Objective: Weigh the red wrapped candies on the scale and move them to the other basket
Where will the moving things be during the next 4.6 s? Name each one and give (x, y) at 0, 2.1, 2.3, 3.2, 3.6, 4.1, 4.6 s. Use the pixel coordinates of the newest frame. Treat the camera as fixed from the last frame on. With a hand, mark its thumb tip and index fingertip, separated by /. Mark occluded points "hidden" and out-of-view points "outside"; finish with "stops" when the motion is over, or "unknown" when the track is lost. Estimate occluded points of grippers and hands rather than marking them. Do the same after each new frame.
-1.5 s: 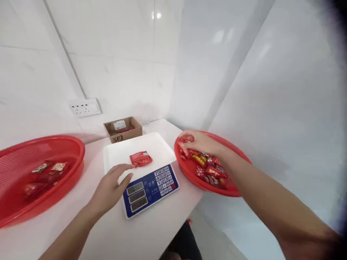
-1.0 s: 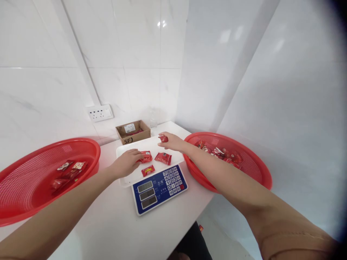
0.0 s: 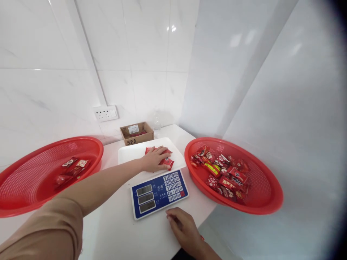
long red candy packet: (149, 151) (140, 149) (140, 149) (140, 149) (140, 149) (142, 150) (143, 151)
small red candy: (168, 152) (159, 152) (159, 152) (159, 152) (159, 152) (159, 152) hidden
left hand: (171, 168)/(172, 155) (144, 168)/(145, 158) (144, 168)/(146, 158) (144, 169)/(147, 159) (140, 164)/(140, 154) (161, 159)/(159, 148) (160, 161)/(160, 150)

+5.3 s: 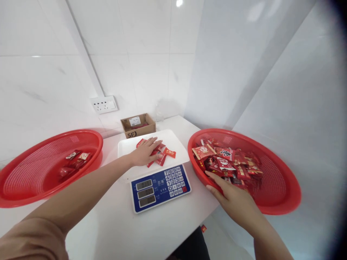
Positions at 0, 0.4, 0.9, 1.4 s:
left hand: (161, 155)/(161, 141) (158, 153)/(157, 141) (169, 158)/(169, 152) (169, 164)/(172, 151)

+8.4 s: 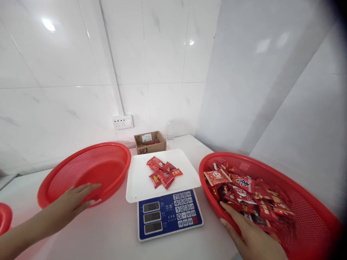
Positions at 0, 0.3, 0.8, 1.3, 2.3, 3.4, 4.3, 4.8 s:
long red candy packet: (155, 164) (155, 164) (155, 164) (159, 164) (152, 161) (156, 162) (142, 159) (100, 178)
left hand: (91, 196)/(100, 186) (148, 184)/(150, 173) (127, 164)/(131, 164) (154, 171)/(162, 162) (181, 173)/(176, 168) (122, 160)/(121, 159) (140, 164)/(144, 153) unknown
right hand: (226, 217)/(220, 203) (220, 211)/(217, 200) stops

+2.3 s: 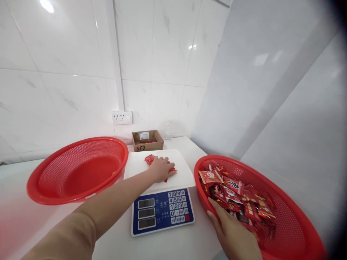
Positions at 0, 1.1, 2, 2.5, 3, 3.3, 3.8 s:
long red candy packet: (150, 159) (154, 160) (141, 156) (97, 172) stops
left hand: (177, 172)/(173, 168) (121, 155)/(119, 154) (139, 161)/(143, 151) unknown
right hand: (214, 210)/(209, 200) (214, 210)/(209, 199) (214, 210)/(210, 200) (213, 212)/(209, 200) (218, 208)/(212, 191) (224, 210)/(222, 186) (236, 187)/(232, 182)

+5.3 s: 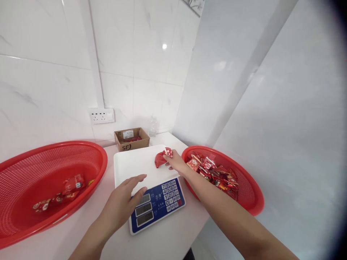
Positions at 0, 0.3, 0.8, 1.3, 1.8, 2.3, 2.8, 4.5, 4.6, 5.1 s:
plain red candy packet: (160, 159) (152, 164) (147, 165) stops
red and white KitKat packet: hidden hidden hidden hidden (229, 162) (163, 171) stops
red candy with white lettering: hidden hidden hidden hidden hidden (172, 160) (154, 157) stops
right hand: (163, 156)/(165, 154) (159, 162)/(160, 161) (206, 174)/(202, 165) (230, 174)/(226, 169) (223, 168)/(222, 164) (175, 160)/(172, 158) (162, 153)/(162, 149) (222, 182)/(218, 169) (219, 173)/(222, 168) (209, 188)/(204, 173)

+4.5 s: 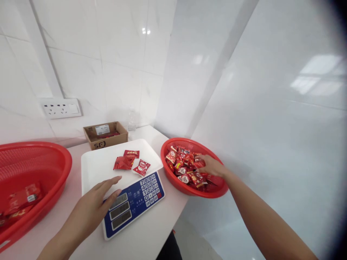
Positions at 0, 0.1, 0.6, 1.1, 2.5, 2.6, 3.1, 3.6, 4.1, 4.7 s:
plain red candy packet: (124, 163) (124, 163) (124, 163) (124, 163) (124, 163) (124, 163) (119, 163) (114, 162) (109, 161) hidden
red and white KitKat packet: (142, 168) (142, 168) (142, 168) (142, 168) (142, 168) (142, 168) (142, 168) (144, 169) (141, 163) (135, 171)
red candy with white lettering: (132, 154) (132, 154) (132, 154) (132, 154) (132, 154) (132, 154) (134, 154) (136, 155) (122, 153) hidden
left hand: (117, 190)/(119, 178) (117, 189)/(119, 177) (117, 189)/(119, 178) (117, 190)/(119, 178) (109, 186)/(115, 174) (109, 186)/(114, 174) (144, 172)/(141, 156) (147, 167)/(141, 154) (147, 162)/(143, 155) (140, 166)/(136, 150)
right hand: (197, 171)/(195, 159) (195, 163)/(198, 158) (186, 178)/(182, 165) (188, 166)/(182, 159) (155, 161)/(150, 153) (165, 170)/(162, 161) (183, 185)/(180, 178) stops

